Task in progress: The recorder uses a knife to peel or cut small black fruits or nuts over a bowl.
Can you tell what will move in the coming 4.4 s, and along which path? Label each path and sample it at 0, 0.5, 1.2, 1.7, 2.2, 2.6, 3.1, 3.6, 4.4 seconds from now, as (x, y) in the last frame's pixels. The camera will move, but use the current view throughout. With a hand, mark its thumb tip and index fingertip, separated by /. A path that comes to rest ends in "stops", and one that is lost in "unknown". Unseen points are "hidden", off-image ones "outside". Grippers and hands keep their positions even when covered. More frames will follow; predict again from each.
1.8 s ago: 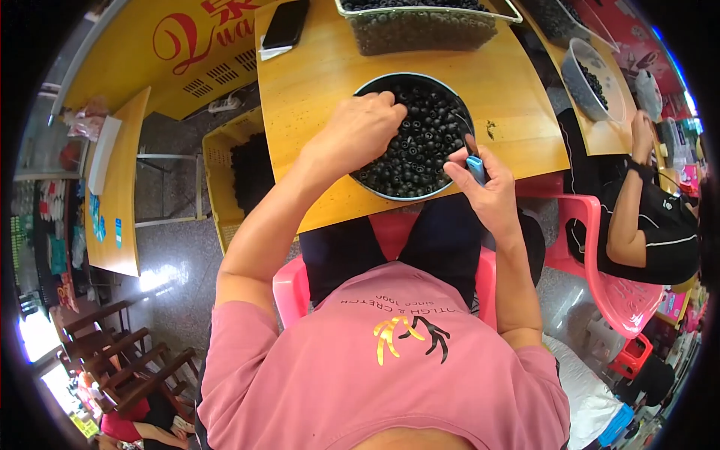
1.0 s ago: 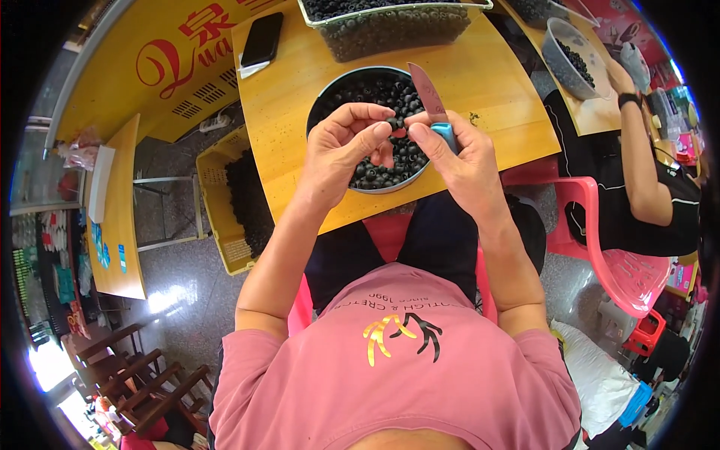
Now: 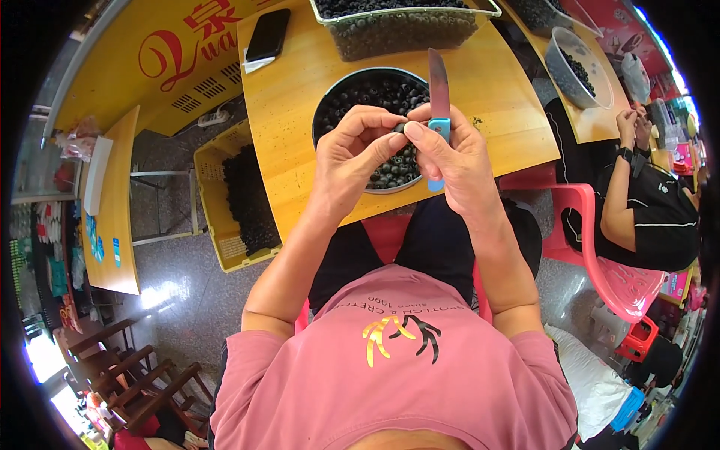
blue-handled knife: (440, 116) (436, 117) (433, 114) (403, 135) (406, 134) (403, 128) (422, 115) (441, 108) (464, 118)
small round black fruit: (401, 128) (397, 126) (395, 134) (388, 124) (387, 126) (379, 135) (383, 128) (297, 118) hidden
left hand: (401, 140)/(399, 123) (396, 137)/(391, 124) (391, 143)/(390, 131) (383, 133)/(382, 121) (384, 135)/(382, 120) (379, 143)/(377, 129) (380, 140)/(382, 119) (300, 131)/(295, 116) (390, 138)/(396, 124)
right hand: (414, 127)/(412, 116) (406, 127)/(403, 118) (412, 124)/(406, 126) (405, 140)/(411, 129) (410, 139)/(413, 126) (413, 133)/(414, 122) (399, 132)/(395, 131) (419, 119)/(416, 122) (444, 124)/(441, 123)

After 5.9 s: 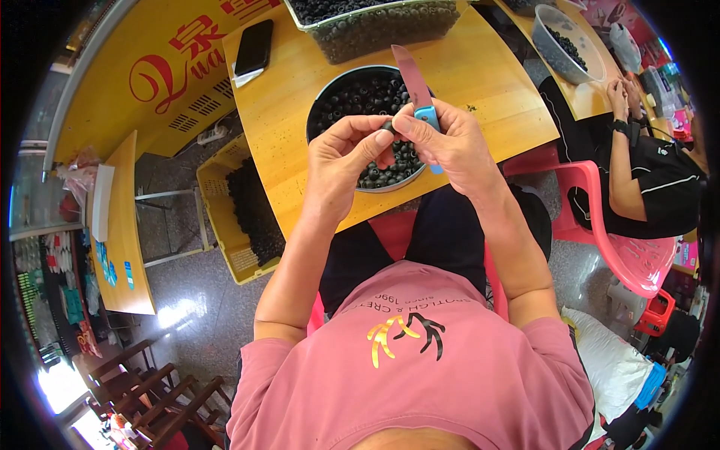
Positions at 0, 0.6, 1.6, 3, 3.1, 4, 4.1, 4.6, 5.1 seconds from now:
blue-handled knife: (423, 105) (417, 104) (416, 103) (407, 109) (399, 121) (390, 123) (403, 108) (435, 102) (444, 111)
small round black fruit: (388, 126) (385, 123) (380, 124) (374, 134) (374, 132) (372, 137) (374, 151) hidden hidden
left hand: (384, 131)/(387, 118) (383, 131)/(386, 115) (378, 132)/(380, 124) (377, 147)/(374, 131) (374, 143)/(370, 128) (368, 145)/(368, 134) (364, 154)/(365, 142) (238, 152)/(229, 137) (378, 123)/(377, 108)
right hand: (403, 119)/(398, 120) (396, 120)/(393, 118) (398, 121)/(391, 118) (391, 123)/(387, 122) (393, 129)/(392, 123) (403, 124)/(396, 112) (409, 115)/(405, 104) (428, 109)/(429, 101) (436, 117)/(433, 107)

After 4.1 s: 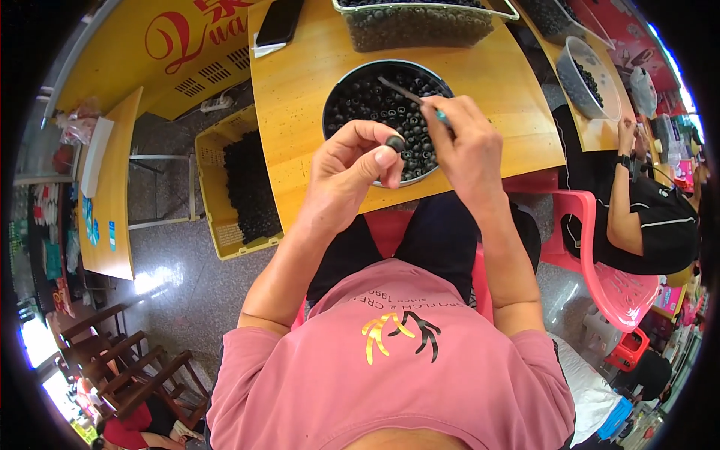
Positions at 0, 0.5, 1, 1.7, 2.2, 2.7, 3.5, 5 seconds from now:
blue-handled knife: (428, 107) (460, 108) (468, 118) (457, 112) (453, 110) (422, 124) (431, 109) (420, 126)
small round black fruit: hidden hidden hidden (416, 114) (416, 120) (404, 114) (397, 133) (395, 116)
left hand: (384, 144)/(387, 133) (249, 120)/(243, 103) (395, 117)/(397, 102) (412, 122)/(412, 104) (411, 131)/(415, 114) (400, 122)/(399, 111) (394, 134)/(396, 122) (393, 126)/(392, 110)
right hand: (433, 115)/(430, 104) (452, 113)/(453, 106) (460, 123)/(457, 112) (431, 121)/(427, 109) (431, 116)/(425, 118) (424, 129)/(427, 119) (437, 117)/(438, 106) (420, 129)/(422, 120)

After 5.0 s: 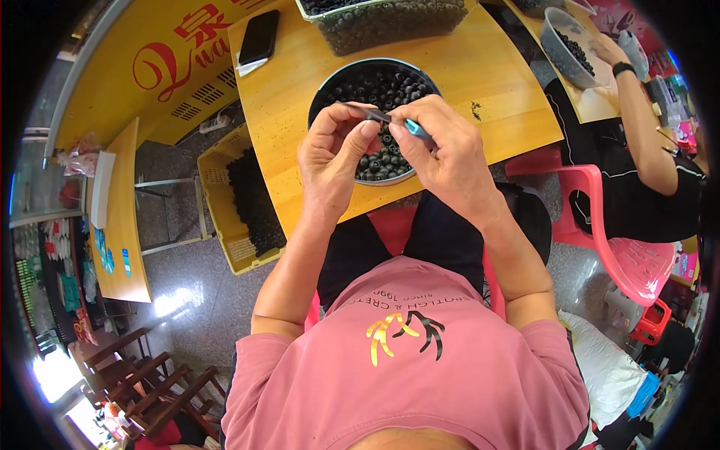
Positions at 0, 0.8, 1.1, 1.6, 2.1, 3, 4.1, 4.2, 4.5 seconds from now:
blue-handled knife: (399, 121) (398, 122) (398, 122) (399, 130) (397, 126) (400, 113) (465, 103) (464, 103) (442, 100)
small round black fruit: (374, 116) (381, 116) (382, 115) (386, 125) (376, 127) (372, 133) hidden hidden hidden
left hand: (373, 126)/(370, 110) (378, 126)/(374, 112) (378, 126)/(374, 110) (380, 133)/(379, 117) (373, 135)/(376, 121) (364, 141)/(365, 128) (391, 116)/(386, 105) (392, 115)/(387, 102) (403, 124)/(400, 102)
right hand: (399, 125)/(401, 116) (407, 125)/(401, 107) (408, 125)/(402, 107) (409, 128)/(402, 109) (401, 129)/(400, 114) (398, 126)/(393, 113) (461, 113)/(445, 101) (459, 112)/(444, 100) (424, 110)/(419, 102)

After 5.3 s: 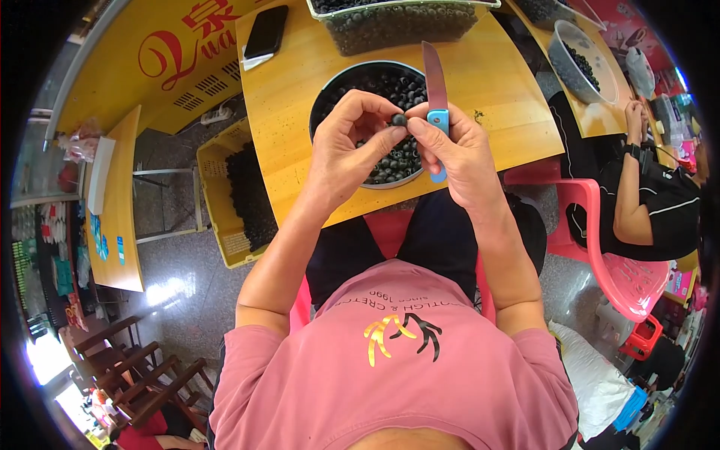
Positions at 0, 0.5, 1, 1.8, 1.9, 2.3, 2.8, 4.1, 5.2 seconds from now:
blue-handled knife: (438, 110) (441, 108) (427, 113) (411, 129) (411, 129) (422, 112) (424, 115) (457, 117) (449, 103)
small round black fruit: (399, 120) (405, 121) (393, 121) (388, 120) (388, 120) (381, 142) (388, 131) hidden hidden
left hand: (403, 130)/(394, 115) (408, 134)/(401, 119) (390, 128)/(389, 115) (389, 130)/(386, 115) (388, 130)/(385, 116) (380, 144)/(379, 132) (385, 144)/(386, 126) (372, 108)/(378, 98) (413, 130)/(414, 102)
right hand: (416, 122)/(412, 119) (418, 118)/(418, 120) (415, 125)/(417, 115) (420, 130)/(415, 110) (420, 130)/(415, 110) (431, 119)/(428, 104) (399, 129)/(403, 135) (438, 126)/(439, 124) (425, 109)/(420, 107)

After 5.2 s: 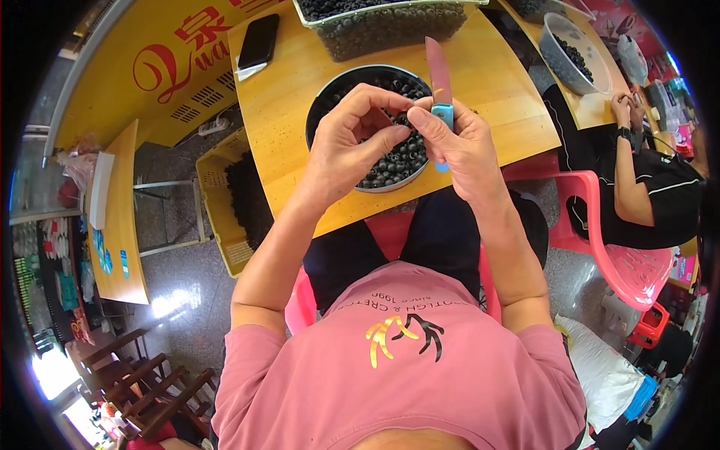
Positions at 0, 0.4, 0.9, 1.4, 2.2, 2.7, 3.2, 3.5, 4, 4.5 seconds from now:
blue-handled knife: (442, 103) (440, 104) (439, 107) (436, 107) (401, 131) (403, 129) (424, 98) (421, 111) (451, 107) (447, 112)
small round black fruit: (403, 119) (400, 121) (401, 126) (399, 130) (383, 120) (382, 120) (385, 124) (389, 128) (268, 137) hidden
left hand: (408, 132)/(408, 105) (404, 136)/(399, 104) (402, 139)/(398, 117) (399, 141)/(394, 126) (383, 130)/(383, 118) (382, 130)/(382, 118) (382, 135)/(385, 126) (387, 140)/(390, 119) (273, 144)/(266, 136) (348, 151)/(351, 141)
right hand: (418, 111)/(414, 109) (416, 118)/(408, 112) (415, 118)/(414, 121) (409, 121)/(411, 125) (410, 133)/(408, 120) (410, 130)/(407, 116) (417, 111)/(421, 103) (398, 121)/(394, 125) (430, 108)/(422, 121) (427, 114)/(420, 119)

